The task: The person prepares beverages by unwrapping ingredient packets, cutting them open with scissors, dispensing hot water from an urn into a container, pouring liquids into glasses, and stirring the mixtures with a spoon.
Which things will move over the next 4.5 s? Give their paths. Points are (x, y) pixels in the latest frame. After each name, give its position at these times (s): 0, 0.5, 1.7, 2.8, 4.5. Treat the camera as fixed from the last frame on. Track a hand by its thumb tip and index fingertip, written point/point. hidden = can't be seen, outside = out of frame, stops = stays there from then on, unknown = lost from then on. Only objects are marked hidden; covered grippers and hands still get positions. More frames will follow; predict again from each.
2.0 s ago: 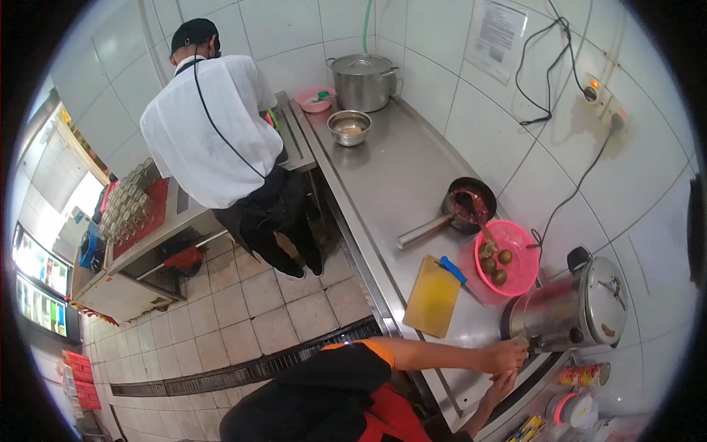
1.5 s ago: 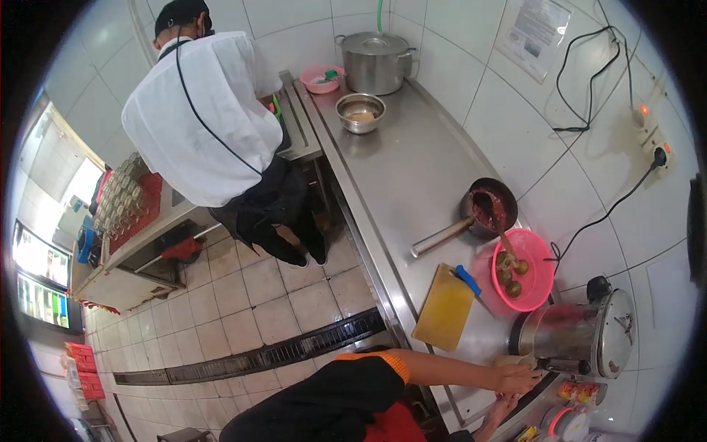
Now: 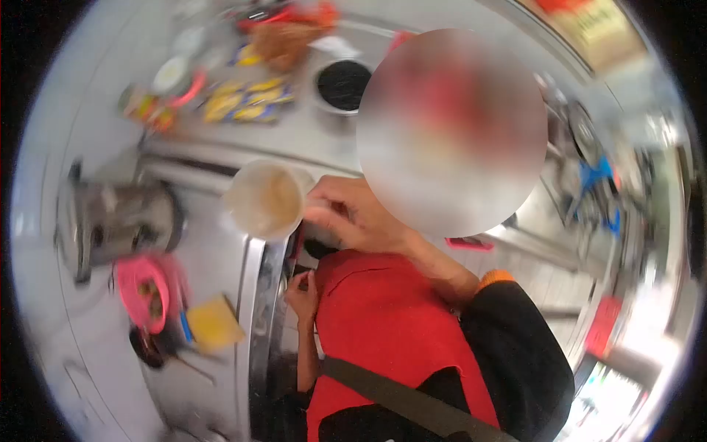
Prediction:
translucent plastic measuring jug: (266, 200) (505, 165) (525, 157) (165, 229) (179, 228)
left hand: (311, 273)/(309, 273) (334, 258)/(331, 262) (323, 270)/(320, 275) (152, 257)/(146, 254) (158, 250)/(149, 239)
right hand: (312, 215)/(317, 204) (523, 176)/(521, 182) (501, 133)/(512, 132) (179, 232)/(185, 227) (501, 145)/(519, 129)

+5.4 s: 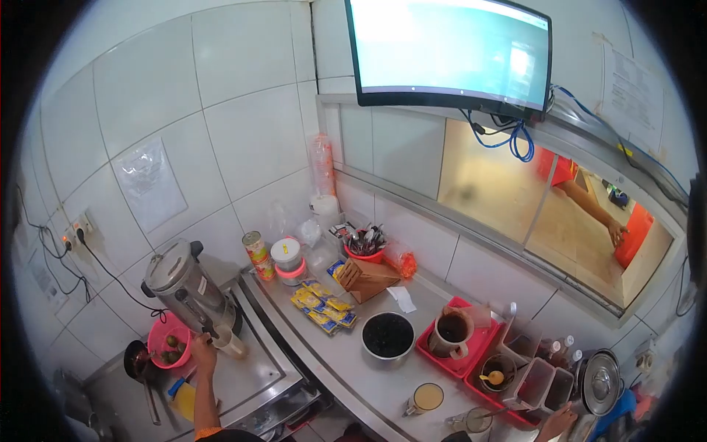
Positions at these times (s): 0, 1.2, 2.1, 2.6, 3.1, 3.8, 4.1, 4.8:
long steel ladle: hidden (578, 401) hidden hidden (575, 399) (570, 412) (550, 430) (555, 430)
clear glass mug: (473, 421) (473, 421) (473, 421) (473, 421) (469, 419) (479, 427) (488, 432) (478, 425)
left hand: (207, 341)/(208, 335) (350, 383)/(352, 375) outside/(431, 430) outside/(461, 429) (457, 433)/(458, 418) (470, 438)/outside outside (464, 435)/(463, 440)
right hand: (570, 402)/(572, 406) (612, 399)/(597, 398) (610, 392)/(603, 395) (612, 385)/(605, 387) (616, 389)/(601, 390) (615, 398)/(597, 400) (588, 414)/(568, 419) outside

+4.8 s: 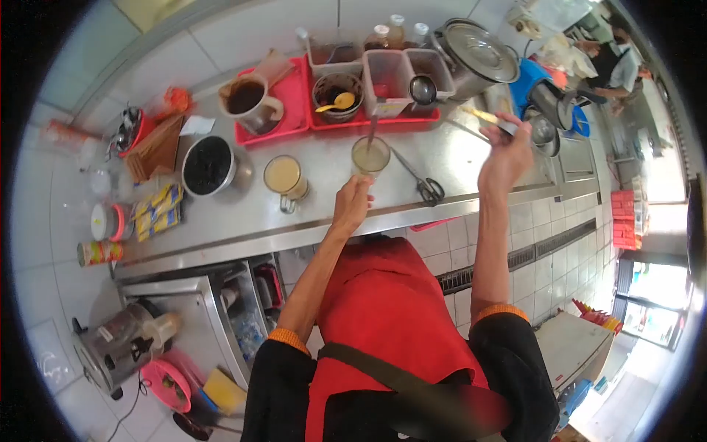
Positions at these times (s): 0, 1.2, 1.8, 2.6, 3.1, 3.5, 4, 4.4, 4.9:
long steel ladle: (464, 108) (515, 79) (509, 69) (503, 49) (430, 97) (423, 117) (432, 148) (485, 100) (490, 135)
round steel pot lid: (482, 52) (496, 20) (485, 7) (279, 57) (229, 129) (234, 124) (320, 39) (477, 27) (468, 47)
left hand: (365, 177)/(372, 182) (502, 16)/(500, 11) outside (290, 28)/(273, 16) (214, 101)/(207, 77) (224, 96)/(216, 75) (335, 0)/outside (499, 16)/(495, 7) (486, 43)/(481, 41)
right hand: (529, 129)/(505, 117) (526, 91)/(526, 80) (504, 64)/(501, 64) (530, 35)/(529, 24) (457, 76)/(454, 64) (448, 111)/(447, 112) (454, 169)/(460, 161) (493, 115)/(492, 117) (547, 183)/(567, 179)

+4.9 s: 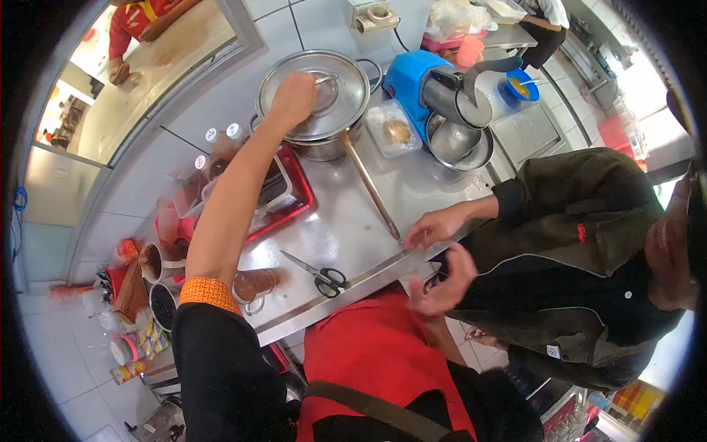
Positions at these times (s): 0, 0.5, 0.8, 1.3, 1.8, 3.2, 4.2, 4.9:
translucent plastic measuring jug: (187, 416) (187, 416) (187, 416) (187, 416) (187, 416) (181, 417) (204, 343) (204, 338)
round steel pot lid: (314, 95) (333, 96) (317, 103) stops
left hand: (315, 87)/(311, 86) (329, 96)/(328, 89) (325, 116)/(313, 102) (284, 374)/(282, 372) (249, 393)/(248, 391) (192, 425)/(196, 421) (223, 337)/(221, 340) (225, 323)/(221, 332)
right hand: (414, 277)/(457, 250) (443, 281)/(400, 271) (435, 261)/(423, 240) (226, 279)/(223, 268) (231, 285)/(235, 275) (233, 280)/(234, 271) (235, 276)/(232, 267) (236, 286)/(233, 278)

